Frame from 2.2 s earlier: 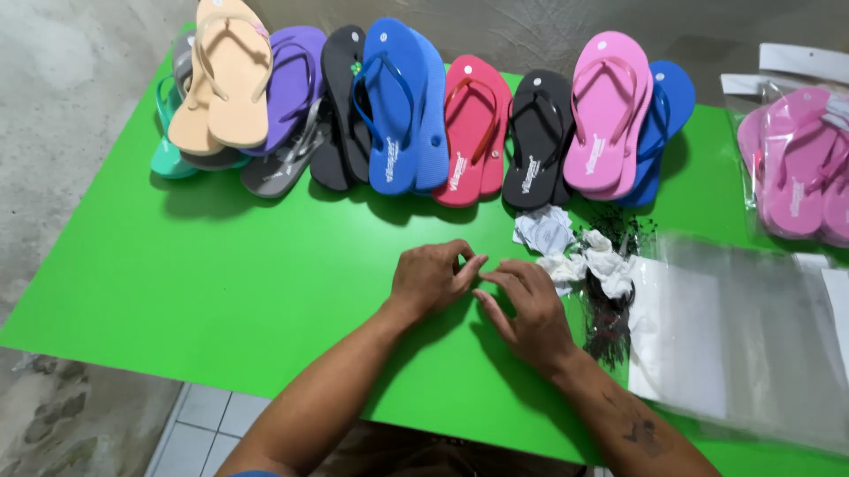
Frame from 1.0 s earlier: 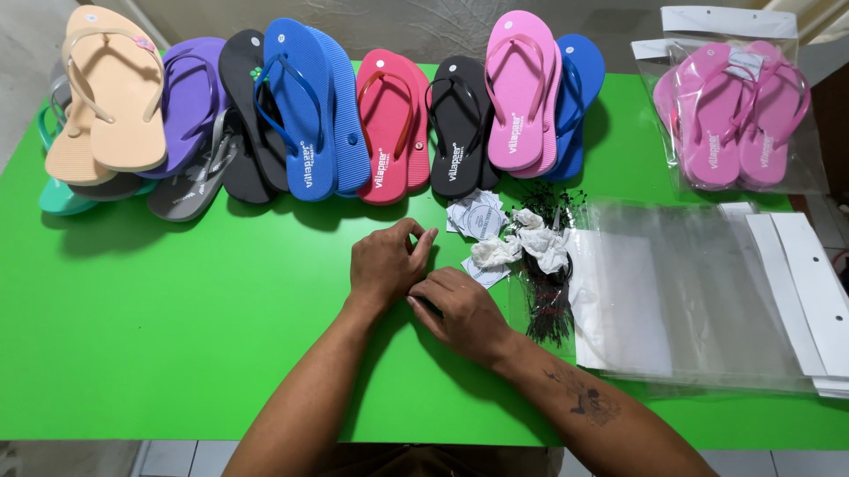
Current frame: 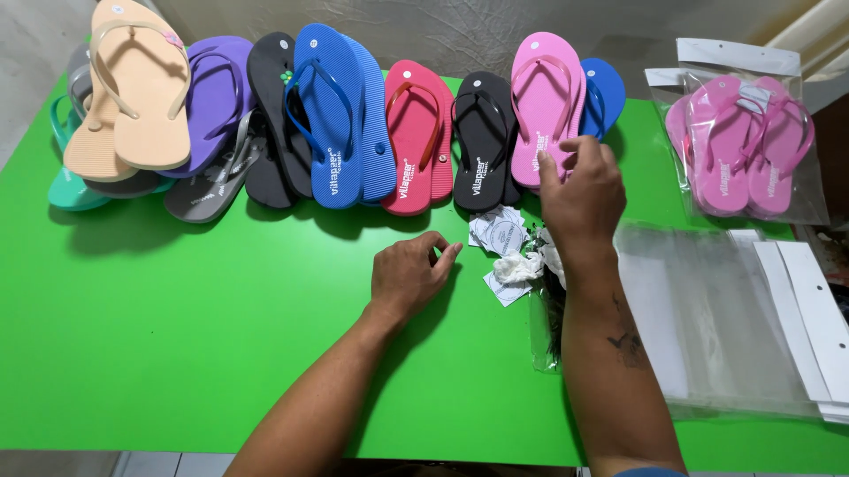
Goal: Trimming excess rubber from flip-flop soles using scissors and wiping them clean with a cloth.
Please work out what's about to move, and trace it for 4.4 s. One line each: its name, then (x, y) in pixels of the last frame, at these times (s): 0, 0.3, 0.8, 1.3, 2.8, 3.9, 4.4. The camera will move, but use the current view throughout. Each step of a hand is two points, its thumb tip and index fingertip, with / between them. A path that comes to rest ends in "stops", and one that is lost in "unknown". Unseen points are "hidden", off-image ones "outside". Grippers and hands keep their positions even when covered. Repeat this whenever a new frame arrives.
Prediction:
pink flip-flop: (544, 109) (545, 108) (554, 115) (453, 204) (441, 216) (458, 242) (500, 308)
black-handled scissors: hidden hidden hidden hidden (588, 262) (507, 267) (588, 231)
left hand: (454, 249)/(443, 255) (455, 248)/(443, 254) (455, 247)/(443, 254) (425, 224)/(456, 210) (456, 239)/(452, 217) (463, 291)/(486, 251) (477, 279)/(528, 311)
right hand: (544, 159)/(563, 153) (527, 178)/(572, 172) (555, 162)/(588, 145) (463, 293)/(459, 282) (587, 278)/(598, 291) (492, 281)/(503, 278) (537, 238)/(552, 229)

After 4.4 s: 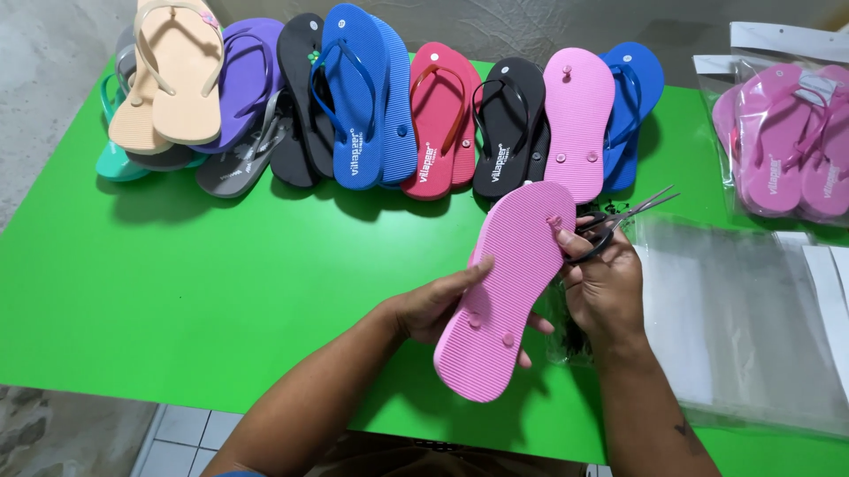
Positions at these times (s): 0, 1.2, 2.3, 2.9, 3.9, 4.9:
pink flip-flop: (504, 289) (466, 313) (452, 323) (451, 319) (454, 323) (429, 298)
black-handled scissors: (612, 221) (548, 242) (510, 262) (505, 261) (509, 260) (547, 240)
left hand: (489, 263)/(541, 301) (452, 225)/(461, 204) (441, 233)/(460, 205) (440, 231)/(458, 202) (441, 232)/(459, 208) (449, 226)/(474, 210)
right hand: (557, 227)/(573, 219) (530, 255)/(559, 253) (518, 282)/(541, 275) (510, 282)/(534, 272) (511, 279)/(536, 271) (509, 255)/(527, 254)

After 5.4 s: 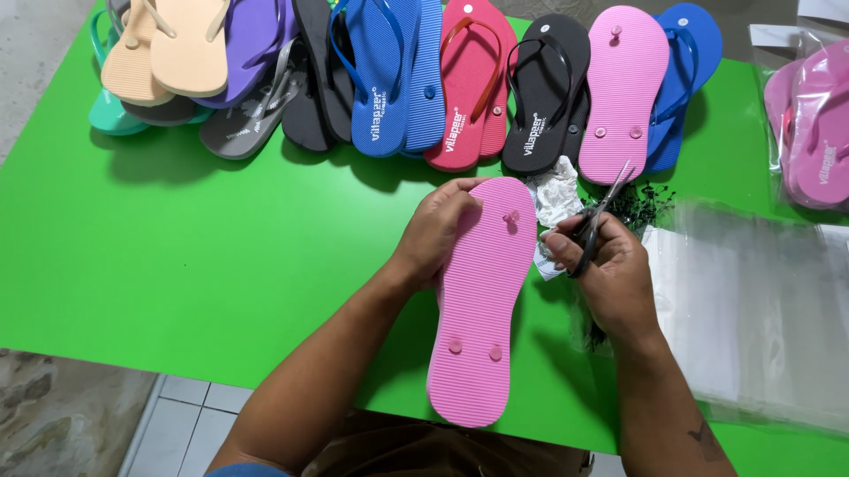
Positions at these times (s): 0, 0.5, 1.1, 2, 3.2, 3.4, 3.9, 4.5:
pink flip-flop: (480, 302) (482, 271) (482, 267) (487, 273) (490, 318) (492, 328) stops
black-handled scissors: (593, 219) (566, 230) (556, 245) (562, 275) (553, 283) (548, 286) (537, 282) (531, 282)
left hand: (475, 202)/(488, 184) (500, 203)/(508, 186) (523, 228)/(515, 186) (524, 237)/(522, 192) (481, 216)/(507, 207) (488, 219)/(512, 218) (477, 217)/(500, 222) (474, 213)/(495, 222)
right hand: (548, 239)/(561, 227) (527, 247)/(550, 235) (543, 269)/(581, 250) (551, 304)/(564, 288) (551, 304)/(558, 328) (545, 310)/(561, 332) (529, 303)/(552, 322) (532, 291)/(543, 324)

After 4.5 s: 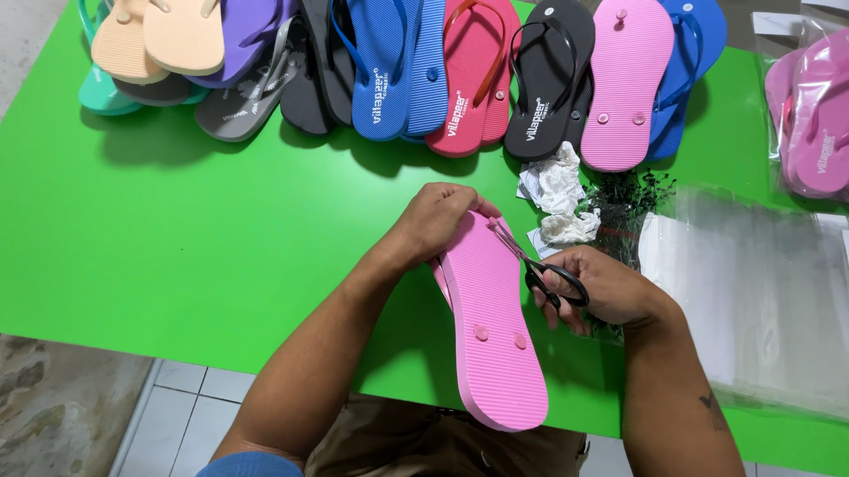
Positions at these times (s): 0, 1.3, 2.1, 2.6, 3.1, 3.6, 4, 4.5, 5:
pink flip-flop: (490, 313) (481, 315) (480, 314) (476, 314) (480, 316) (480, 315) (478, 306) (478, 304) (478, 296)
black-handled scissors: (533, 265) (527, 275) (528, 271) (528, 270) (529, 271) (525, 271) (519, 261) (518, 258) (550, 235)
left hand: (477, 196)/(497, 206) (475, 219)/(492, 218) (470, 213)/(492, 214) (471, 217)/(492, 219) (467, 212)/(493, 211) (465, 211)/(492, 210) (465, 210)/(489, 205) (465, 213)/(487, 204) (464, 205)/(484, 192)
right hand: (535, 274)/(545, 307) (525, 294)/(542, 316) (520, 289)/(538, 308) (522, 289)/(541, 309) (524, 287)/(538, 312) (522, 286)/(533, 312) (524, 264)/(525, 307) (521, 265)/(528, 302) (558, 242)/(546, 276)

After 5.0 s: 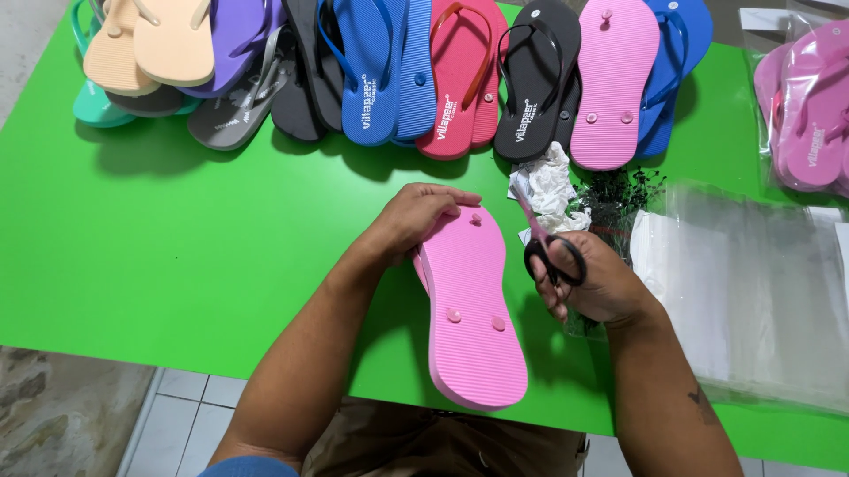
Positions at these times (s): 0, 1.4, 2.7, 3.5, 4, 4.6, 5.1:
pink flip-flop: (471, 298) (554, 279) (444, 318) (445, 315) (441, 317) stops
black-handled scissors: (540, 236) (596, 199) (508, 278) (503, 269) (521, 263) (505, 270) (508, 267)
left hand: (456, 208)/(475, 195) (504, 208)/(506, 148) (450, 220)/(472, 215) stops
right hand: (547, 243)/(537, 276) (549, 214)/(552, 202) (509, 285)/(516, 324) (502, 279)/(514, 312) (530, 267)/(526, 307) (511, 275)/(519, 313) (512, 276)/(524, 309)

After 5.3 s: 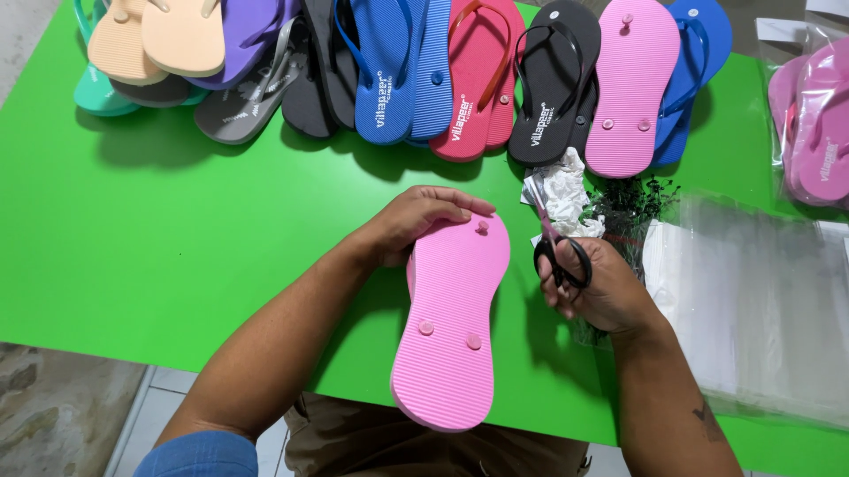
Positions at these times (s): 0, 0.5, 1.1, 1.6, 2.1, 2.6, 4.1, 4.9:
pink flip-flop: (450, 315) (466, 312) (456, 305) (543, 214) (584, 188) (593, 186) (548, 229) (494, 261)
black-handled scissors: (550, 236) (563, 227) (555, 233) (664, 222) (706, 221) (710, 222) (672, 222) (579, 224)
left hand: (466, 216)/(486, 205) (485, 230)/(500, 184) (477, 226)/(501, 184) (492, 225)/(504, 186) (492, 249)/(509, 216) (493, 253)/(508, 219) (514, 299)/(522, 246) (527, 303)/(548, 209)
right hand: (559, 240)/(542, 275) (521, 252)/(529, 239) (506, 265)/(522, 247) (594, 216)/(619, 216) (635, 207)/(660, 216) (637, 212)/(662, 219) (607, 217)/(632, 216) (533, 242)/(549, 236)

